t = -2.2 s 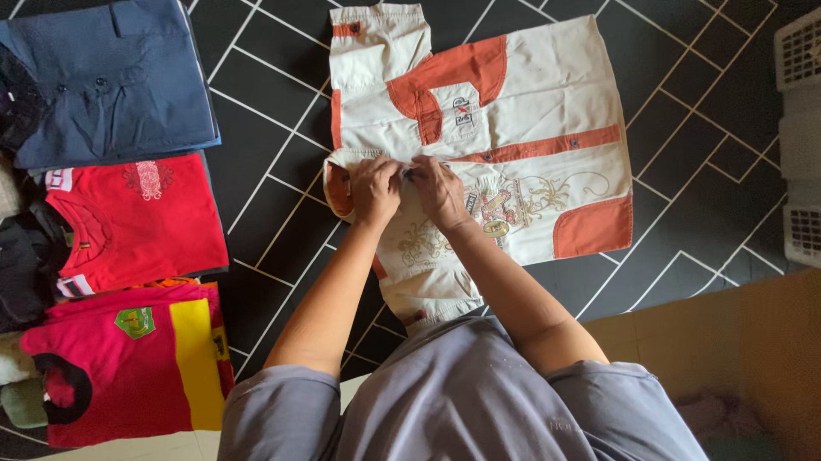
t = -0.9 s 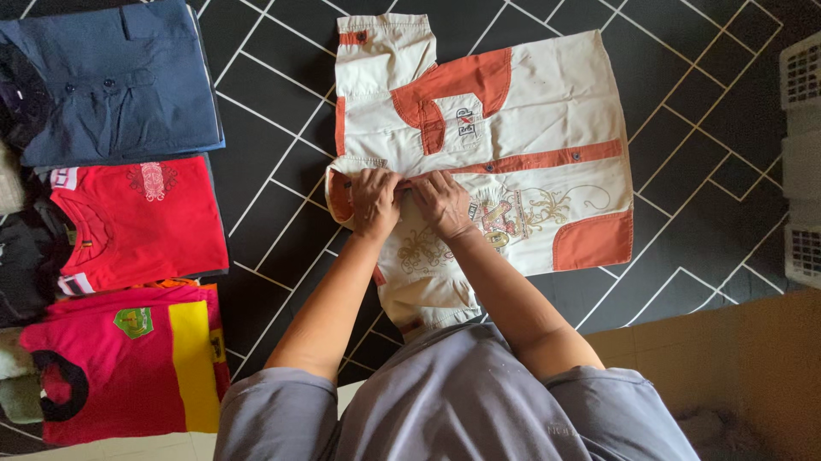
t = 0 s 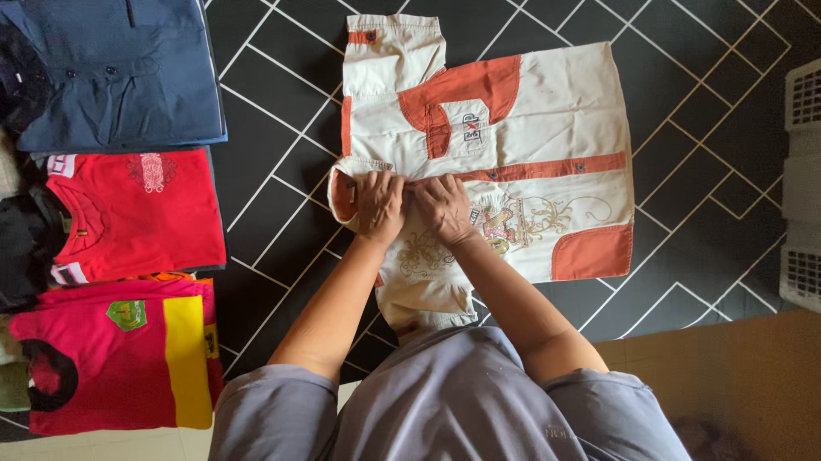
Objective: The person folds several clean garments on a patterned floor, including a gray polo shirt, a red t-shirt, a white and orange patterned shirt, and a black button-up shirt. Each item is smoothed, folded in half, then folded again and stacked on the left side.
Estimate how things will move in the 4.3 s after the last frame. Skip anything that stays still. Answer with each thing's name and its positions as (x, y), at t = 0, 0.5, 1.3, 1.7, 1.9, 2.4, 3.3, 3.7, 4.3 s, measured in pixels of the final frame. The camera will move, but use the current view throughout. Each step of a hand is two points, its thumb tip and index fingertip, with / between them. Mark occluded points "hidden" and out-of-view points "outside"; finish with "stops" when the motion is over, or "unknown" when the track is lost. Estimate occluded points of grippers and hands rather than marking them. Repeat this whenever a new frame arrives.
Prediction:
white and orange patterned shirt: (482, 175) (479, 175) (474, 177) (474, 177) (480, 170) (437, 217) outside outside (522, 199)
left hand: (400, 193)/(402, 184) (400, 199)/(405, 189) (389, 238)/(384, 211) (387, 251)/(365, 249) (383, 247)/(369, 248) (303, 224)/(292, 206) outside outside (314, 177)/(316, 165)
right hand: (420, 201)/(417, 188) (427, 206)/(414, 189) (544, 158)/(576, 121) (381, 125)/(341, 106) (367, 124)/(341, 119) (388, 130)/(401, 115) outside (753, 195)/(759, 170) (467, 215)/(455, 208)

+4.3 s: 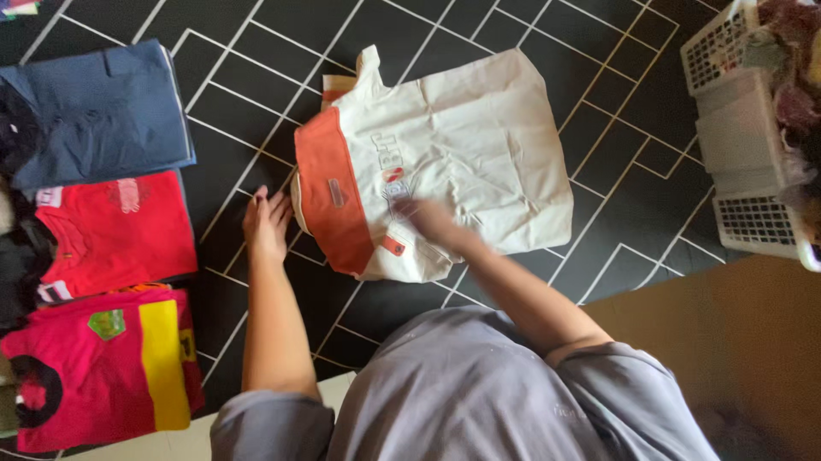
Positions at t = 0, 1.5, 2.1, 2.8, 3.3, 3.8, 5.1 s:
white and orange patterned shirt: (434, 173) (434, 173) (407, 171) (396, 185) (409, 190) (409, 190) (415, 175)
left hand: (260, 195)/(264, 185) (373, 228)/(360, 206) (274, 140)/(265, 136) (284, 117)/(276, 114) (358, 170)/(338, 138) (399, 199)/(378, 162) (342, 288)/(343, 286)
right hand: (407, 213)/(395, 209) (441, 210)/(446, 179) (522, 90)/(525, 66) (482, 63)/(481, 59) (383, 163)/(380, 124) (482, 139)/(498, 104) (536, 236)/(534, 227)

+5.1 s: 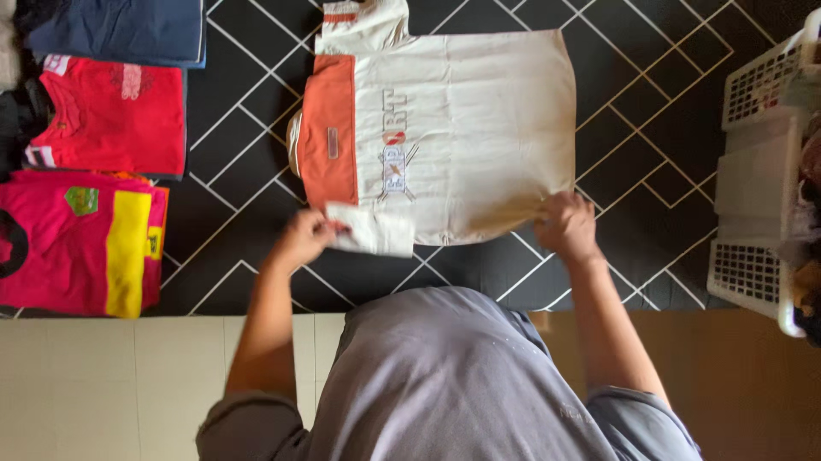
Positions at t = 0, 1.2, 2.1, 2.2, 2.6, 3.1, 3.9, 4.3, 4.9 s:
left hand: (334, 229)/(335, 228) (328, 185)/(320, 193) (406, 185)/(375, 152) (391, 192)/(354, 162) (331, 199)/(308, 170) (329, 156)/(362, 165) (334, 163)/(327, 162) (380, 186)/(365, 152) (370, 90)/(339, 59)
right hand: (543, 221)/(544, 211) (565, 164)/(571, 179) (482, 181)/(505, 143) (500, 182)/(527, 148) (515, 156)/(544, 122) (393, 133)/(393, 117) (403, 171)/(388, 141) (391, 196)/(394, 151) (483, 88)/(501, 49)

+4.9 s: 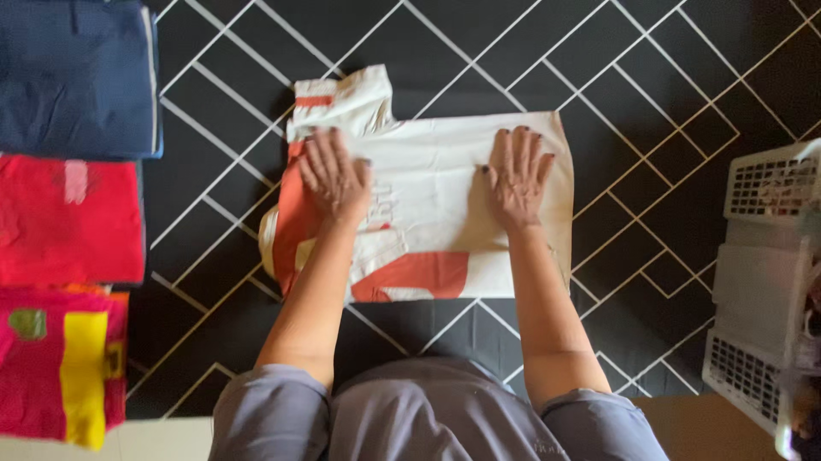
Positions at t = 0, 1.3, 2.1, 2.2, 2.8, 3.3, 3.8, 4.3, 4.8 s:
white and orange patterned shirt: (423, 207) (442, 222) (443, 225) (442, 225) (437, 224) (437, 224) (454, 220) stops
left hand: (366, 159)/(332, 128) (353, 246)/(349, 222) (313, 172)/(303, 164) (309, 168)/(304, 164) (420, 215)/(427, 181) (282, 185)/(258, 154) (327, 167)/(365, 193) (353, 195)/(341, 186) (383, 210)/(374, 173)
right hand: (487, 165)/(509, 128) (578, 213)/(570, 197) (589, 174)/(603, 162) (588, 175)/(601, 163) (451, 205)/(466, 166) (527, 192)/(559, 161) (411, 252)/(406, 245) (423, 219)/(430, 207) (391, 244)/(404, 201)

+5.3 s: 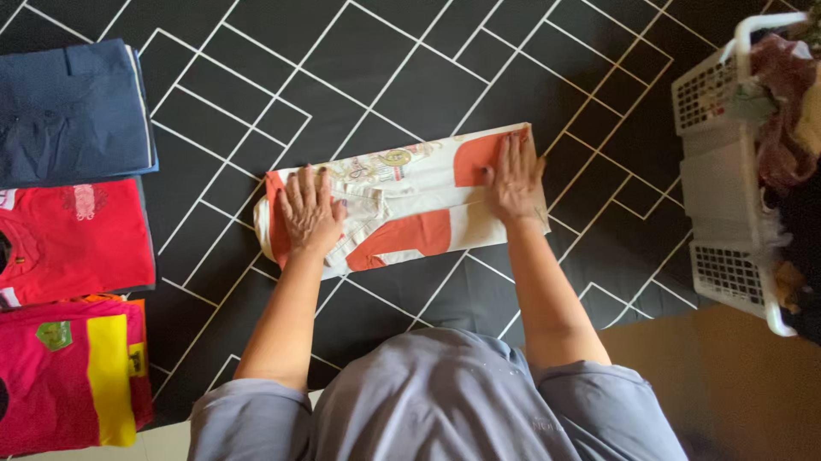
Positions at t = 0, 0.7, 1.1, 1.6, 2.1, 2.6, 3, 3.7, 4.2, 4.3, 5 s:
white and orange patterned shirt: (404, 201) (407, 218) (389, 224) (362, 214) (350, 220) (343, 223) (343, 214) (331, 210) (355, 221) (355, 221) (353, 214)
left hand: (340, 203)/(322, 169) (428, 230)/(414, 195) (440, 230)/(423, 197) (346, 263)/(352, 240) (309, 229)/(277, 208) (341, 231)/(316, 196) (340, 249)/(326, 221) (214, 222)/(258, 185) (331, 217)/(320, 191) (365, 221)/(362, 192) (285, 219)/(274, 217)
right hand: (488, 170)/(510, 138) (526, 178)/(533, 181) (482, 179)/(474, 177) (347, 203)/(356, 191) (377, 208)/(364, 192) (367, 192)/(381, 155) (420, 184)/(422, 167) (395, 260)/(359, 262) (429, 206)/(433, 177) (398, 213)/(408, 175) (429, 215)/(431, 205)

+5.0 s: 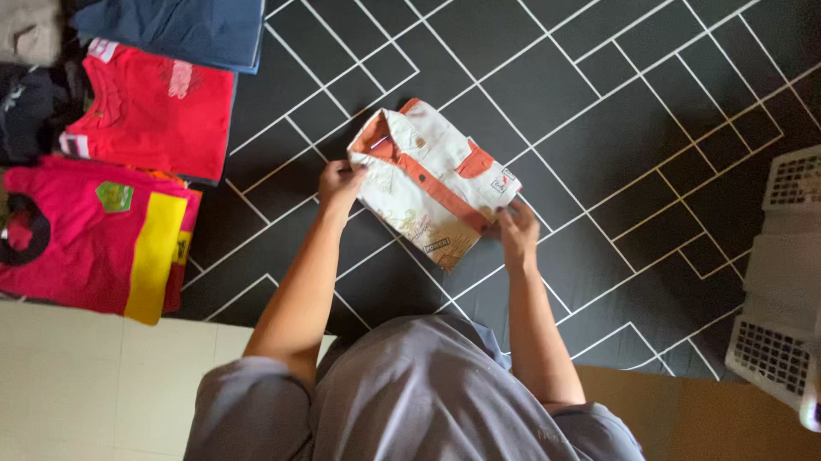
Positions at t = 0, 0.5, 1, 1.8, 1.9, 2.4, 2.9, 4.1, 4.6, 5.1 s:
white and orange patterned shirt: (432, 182) (436, 177) outside outside outside outside outside hidden hidden hidden
left hand: (365, 166)/(354, 161) (383, 170)/(385, 155) (131, 13)/outside (117, 8)/outside outside (215, 7)/outside (359, 204)/(355, 157) (638, 340)/(646, 302) outside (782, 316)/(765, 298)
right hand: (501, 208)/(503, 199) (478, 201)/(490, 175) (271, 8)/outside outside outside (225, 7)/outside (417, 194)/(419, 167) (733, 403)/(793, 412) outside (812, 393)/outside

